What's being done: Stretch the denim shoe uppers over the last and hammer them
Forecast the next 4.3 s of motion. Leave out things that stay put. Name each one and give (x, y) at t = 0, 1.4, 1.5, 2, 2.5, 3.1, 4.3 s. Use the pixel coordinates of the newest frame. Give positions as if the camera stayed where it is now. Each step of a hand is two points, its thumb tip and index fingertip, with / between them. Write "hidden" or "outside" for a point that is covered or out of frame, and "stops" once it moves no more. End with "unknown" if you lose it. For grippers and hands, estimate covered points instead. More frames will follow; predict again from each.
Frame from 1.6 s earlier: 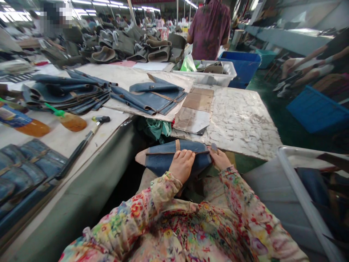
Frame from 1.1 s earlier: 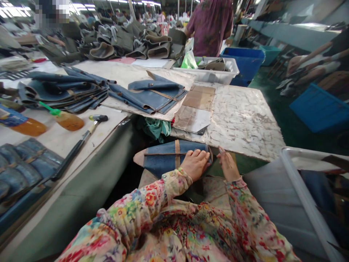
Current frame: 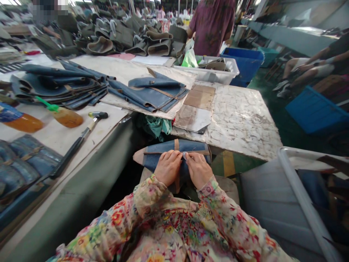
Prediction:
left hand: (180, 161)/(183, 155) (176, 163)/(178, 155) (176, 163)/(177, 155) (176, 160)/(177, 156) (175, 161)/(178, 158) (175, 161)/(179, 158) (167, 163)/(171, 157)
right hand: (189, 162)/(183, 155) (193, 160)/(191, 150) (192, 160)/(190, 151) (184, 160)/(182, 152) (183, 159)/(182, 157) (183, 158)/(181, 156) (176, 160)/(171, 156)

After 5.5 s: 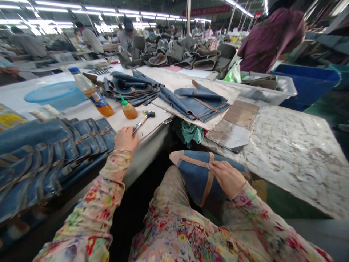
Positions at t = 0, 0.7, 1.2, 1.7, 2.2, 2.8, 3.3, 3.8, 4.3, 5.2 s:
small hammer with black grip: (135, 128) (185, 168) (194, 165) (194, 178) (205, 173) (213, 172) (219, 182) (226, 178) (203, 174) (191, 169)
left hand: (141, 133)/(139, 129) (180, 176)/(178, 181) (185, 176)/(187, 175) (188, 185)/(188, 184) (197, 183)/(195, 183) (204, 180)/(200, 184) (211, 188)/(205, 190) (216, 187)/(210, 190) (194, 183)/(192, 184) (184, 179)/(183, 180)
right hand: (213, 171)/(207, 167) (230, 184)/(226, 175) (232, 187)/(228, 178) (234, 190)/(230, 179) (237, 196)/(233, 183) (238, 195)/(233, 183) (239, 196)/(233, 184) (238, 197)/(233, 184) (237, 196)/(233, 183) (236, 193)/(232, 181)

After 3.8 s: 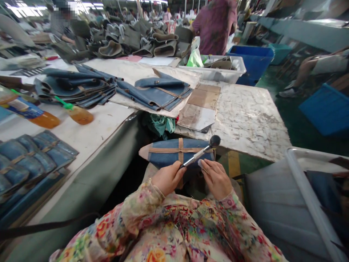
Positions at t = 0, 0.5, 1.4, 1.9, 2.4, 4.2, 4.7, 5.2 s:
blue denim shoe upper with tan strips: (181, 156) (181, 159) (181, 159) (180, 160) (179, 160) (182, 155) (179, 159) (172, 158)
small hammer with black grip: (192, 159) (173, 162) (162, 160) (165, 166) (103, 141) (112, 135) stops
left hand: (184, 170)/(181, 174) (164, 173)/(164, 175) (153, 172)/(155, 173) (155, 177)/(156, 176) (99, 149)/(99, 148) (179, 158)/(183, 152) (156, 156)/(160, 150) (146, 156)/(147, 151)
right hand: (205, 172)/(200, 162) (204, 171)/(200, 161) (203, 170)/(199, 160) (203, 169)/(199, 159) (191, 161)/(185, 154) (192, 164)/(185, 157) unknown

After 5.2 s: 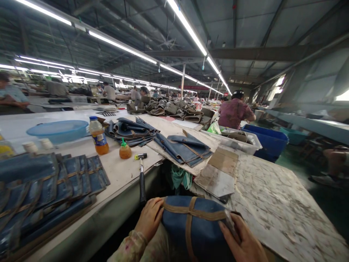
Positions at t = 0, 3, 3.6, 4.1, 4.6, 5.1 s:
blue denim shoe upper with tan strips: (187, 148) (188, 148) (211, 164) (209, 175) (218, 159) (183, 164)
left hand: (163, 209)/(165, 203) (190, 155)/(187, 156) (201, 143)/(199, 146) (208, 154)/(208, 155) (172, 147)/(170, 146) (143, 162)/(143, 158)

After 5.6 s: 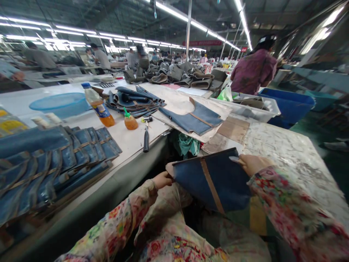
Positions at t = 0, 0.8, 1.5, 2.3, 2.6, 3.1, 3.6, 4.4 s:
blue denim shoe upper with tan strips: (210, 180) (206, 191) (205, 186) (205, 185) (205, 185) stops
left hand: (173, 184)/(176, 180) (210, 184)/(214, 176) (222, 194)/(231, 186) (219, 193)/(226, 187) (220, 190)/(223, 186) (218, 187)/(221, 185) (224, 191)/(227, 186) (237, 195)/(237, 186)

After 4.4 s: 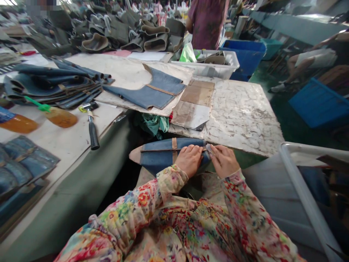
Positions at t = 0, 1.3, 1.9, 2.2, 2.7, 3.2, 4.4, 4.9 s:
left hand: (203, 157)/(203, 149) (169, 167)/(172, 155) (170, 159)/(170, 153) (173, 159)/(175, 153) (173, 160)/(175, 154) (167, 160)/(169, 152) (141, 162)/(142, 153) (166, 160)/(169, 151)
right hand: (212, 155)/(209, 146) (182, 158)/(178, 151) (180, 157)/(176, 152) (181, 157)/(176, 152) (179, 154)/(176, 150) (180, 152)/(175, 148) (149, 155)/(146, 156) (176, 154)/(171, 151)

